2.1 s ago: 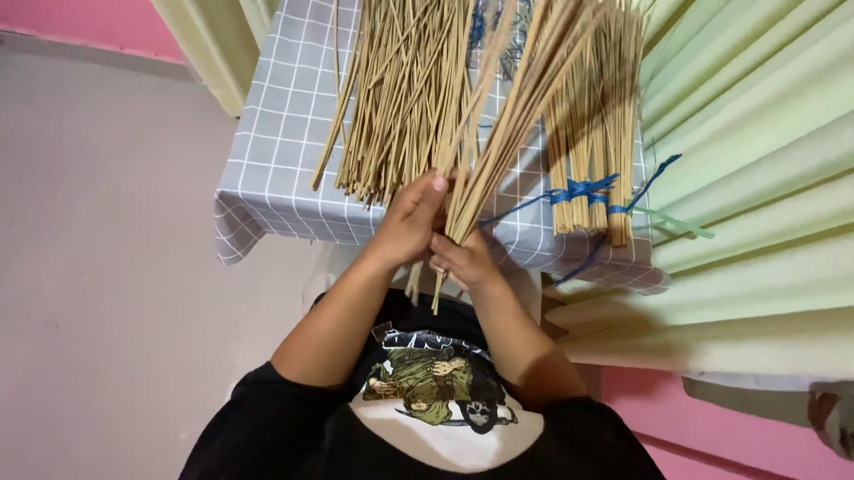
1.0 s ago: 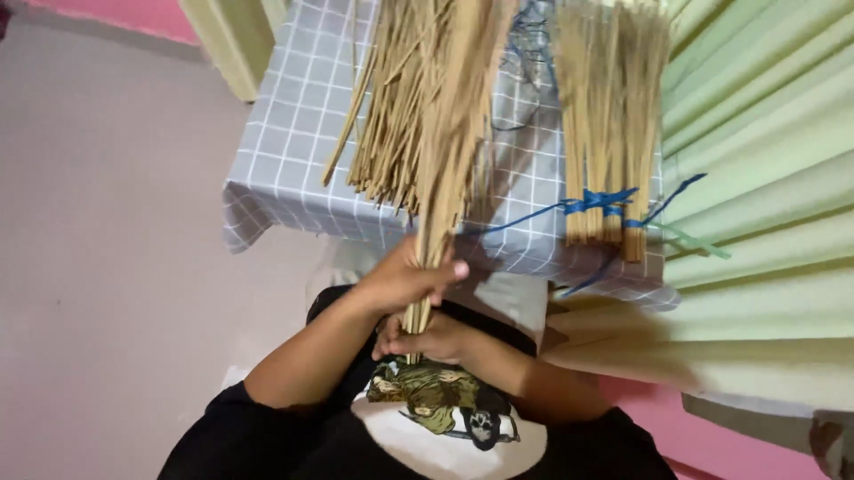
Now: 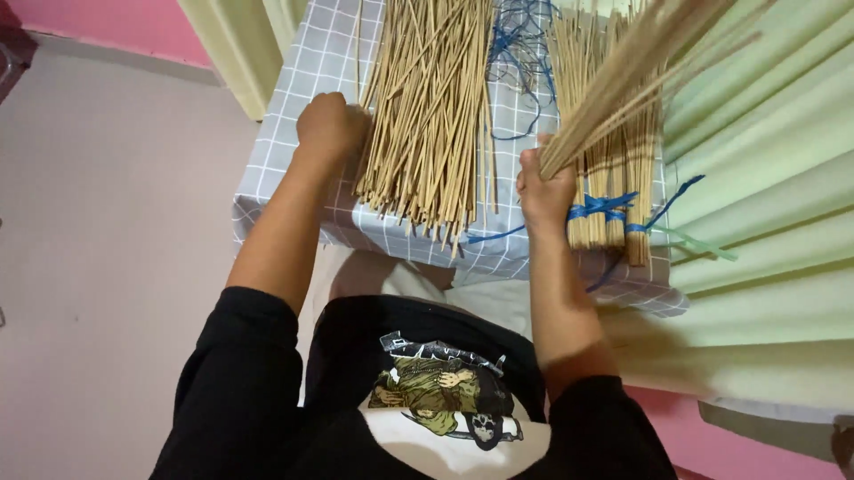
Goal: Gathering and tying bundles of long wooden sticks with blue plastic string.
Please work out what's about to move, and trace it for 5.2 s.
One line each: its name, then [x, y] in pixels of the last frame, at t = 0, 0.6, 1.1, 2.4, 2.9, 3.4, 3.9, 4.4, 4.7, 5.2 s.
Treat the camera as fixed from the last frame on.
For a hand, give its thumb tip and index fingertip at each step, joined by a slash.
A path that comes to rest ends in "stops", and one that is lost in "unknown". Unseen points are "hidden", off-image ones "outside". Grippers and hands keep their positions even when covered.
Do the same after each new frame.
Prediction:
bundle of long wooden sticks: [614, 91] [603, 102] [586, 107] [473, 118] [447, 115] [602, 111] [588, 90] [575, 112] [567, 118] [570, 120]
left hand: [354, 115]/[344, 123] [339, 127]/[337, 121] [315, 132]/[314, 129] [459, 156]/[429, 89] [494, 192]/[484, 206] [462, 195]/[456, 146] [437, 80]/[405, 86] [394, 80]/[389, 73] [386, 80]/[389, 80] [386, 45]/[398, 43]
right hand: [526, 154]/[541, 138] [518, 156]/[516, 165] [515, 159]/[518, 167] [441, 214]/[437, 189] [430, 244]/[434, 256] [520, 176]/[511, 180] [512, 147]/[515, 168] [512, 152]/[513, 177] stops

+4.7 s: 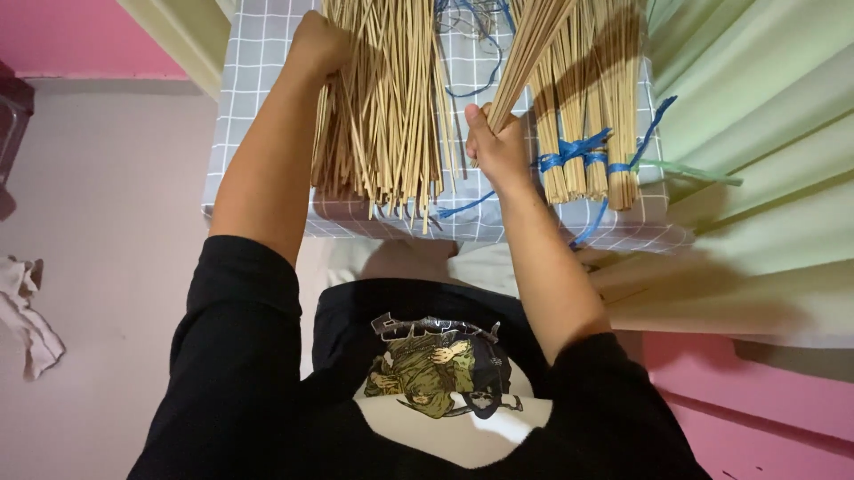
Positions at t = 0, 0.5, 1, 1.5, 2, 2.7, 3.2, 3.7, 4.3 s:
bundle of long wooden sticks: [526, 56] [529, 57] [538, 25] outside outside [488, 29] [503, 40] [501, 45] [439, 53]
left hand: [336, 47]/[341, 47] [324, 9]/[338, 4] outside outside [594, 25]/[583, 14] [536, 59]/[511, 50] [531, 102]/[513, 98] [531, 78]/[504, 105] [470, 51]/[485, 45]
right hand: [471, 106]/[477, 137] [473, 105]/[477, 133] [479, 106]/[458, 113] [471, 141]/[473, 136] [462, 130]/[462, 115] [444, 139]/[443, 126] [450, 135]/[447, 123] [453, 129]/[449, 116] [452, 152]/[451, 140]

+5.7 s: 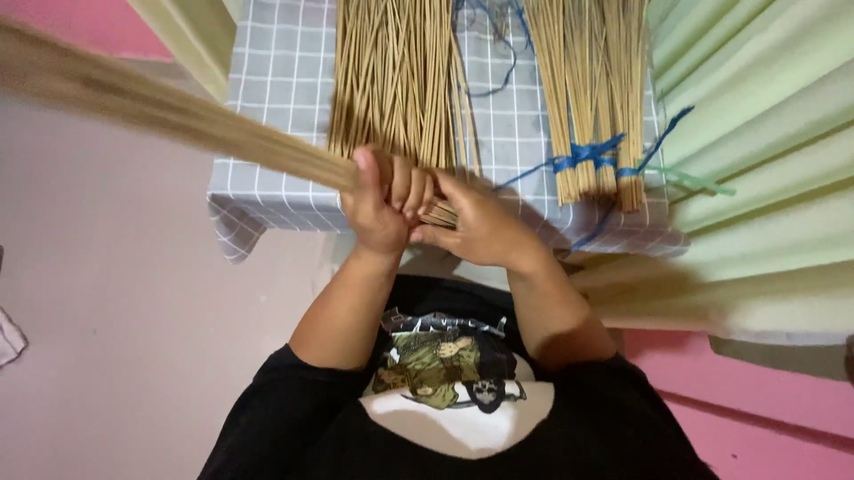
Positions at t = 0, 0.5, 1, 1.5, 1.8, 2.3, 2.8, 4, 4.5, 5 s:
bundle of long wooden sticks: [227, 131] [220, 163] [246, 172] [297, 126] [351, 121] [556, 85] [552, 77] [435, 90] [488, 68] [511, 32]
left hand: [347, 150]/[374, 201] [367, 189]/[380, 239] [393, 247]/[377, 275] [414, 208]/[394, 246] [383, 193]/[427, 225] [328, 89]/[320, 93] [330, 81]/[308, 91] [408, 61]/[449, 51] [447, 78]/[487, 53] [550, 91]/[530, 72]
right hand: [410, 240]/[411, 196] [414, 260]/[440, 264] [396, 291]/[428, 304] [403, 292]/[418, 297] [398, 268]/[411, 284] [505, 203]/[499, 231] [497, 204]/[492, 230] [433, 176]/[435, 184] [439, 188]/[435, 186] [459, 155]/[454, 132]

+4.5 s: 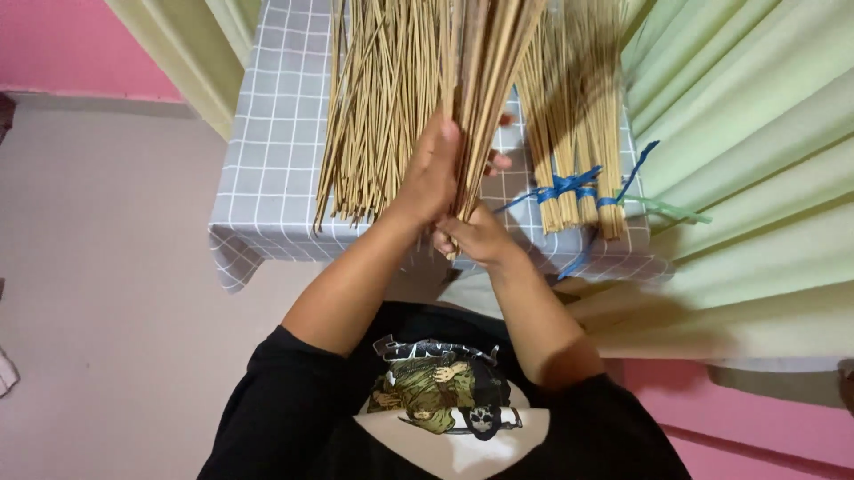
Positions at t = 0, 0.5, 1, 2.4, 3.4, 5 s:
bundle of long wooden sticks: [483, 107] [503, 75] [497, 100] [250, 180] [358, 139] [257, 166]
blue plastic string: [500, 97] [500, 97] [500, 97] [500, 97] [500, 97] [495, 114]
left hand: [446, 115]/[483, 93] [540, 128]/[521, 110] [522, 141]/[494, 162] [387, 197]/[385, 234] [432, 211]/[412, 249] [372, 150]/[367, 151]
right hand: [437, 215]/[434, 213] [456, 185]/[451, 163] [452, 187]/[452, 166] [430, 267]/[440, 248] [399, 269]/[438, 280] [502, 114]/[503, 118]

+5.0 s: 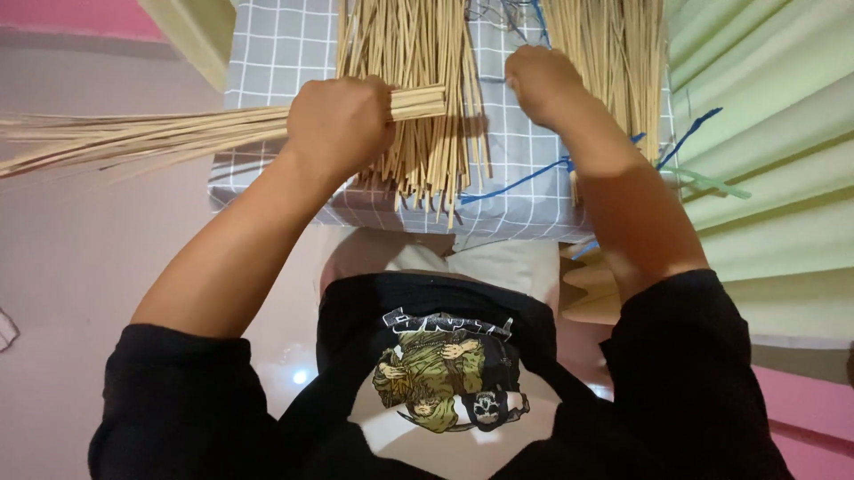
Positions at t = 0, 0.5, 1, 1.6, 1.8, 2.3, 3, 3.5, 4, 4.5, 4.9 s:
bundle of long wooden sticks: [240, 128] [246, 106] [257, 74] [263, 73] [234, 46] [192, 53] [288, 64] [343, 82] [311, 98] [291, 101] [296, 123]
blue plastic string: [510, 73] [586, 23] [566, 23] [525, 22] [526, 19] [534, 30] [444, 4] [473, 73] [471, 129] [481, 157] [473, 175]
left hand: [373, 112]/[366, 113] [386, 96]/[382, 94] [402, 47]/[384, 47] [474, 85]/[385, 55] outside/[383, 27] outside [479, 36]/outside [530, 97]/outside [482, 53]/[469, 14] [475, 86]/[444, 97] [466, 153]/[433, 148]
right hand: [519, 75]/[519, 79] outside unknown

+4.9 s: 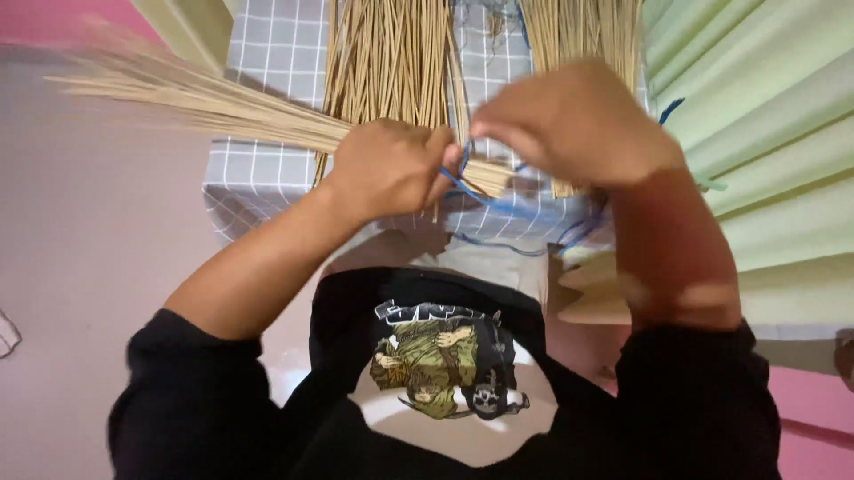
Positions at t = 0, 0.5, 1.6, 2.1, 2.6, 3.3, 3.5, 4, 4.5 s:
bundle of long wooden sticks: [294, 127] [267, 107] [303, 141] [300, 147] [302, 150] [299, 176] [258, 174] [234, 142] [401, 87]
blue plastic string: [460, 171] [465, 155] [454, 202] [454, 203] [454, 203] [433, 177] [420, 148] [442, 222] [513, 208]
left hand: [456, 154]/[424, 150] [458, 132]/[420, 139] [446, 170]/[428, 171] [446, 175]/[426, 179] [442, 184]/[426, 176] [420, 162]/[405, 167] [395, 131]/[384, 150] [429, 202]/[405, 210] [517, 198]/[503, 179]
right hand: [486, 137]/[489, 142] [492, 125]/[503, 132] [468, 150]/[464, 152] [472, 132]/[474, 137] [470, 149]/[469, 154] [450, 165]/[449, 168] [433, 208]/[420, 194] [439, 207]/[446, 200] [528, 211]/[517, 210]

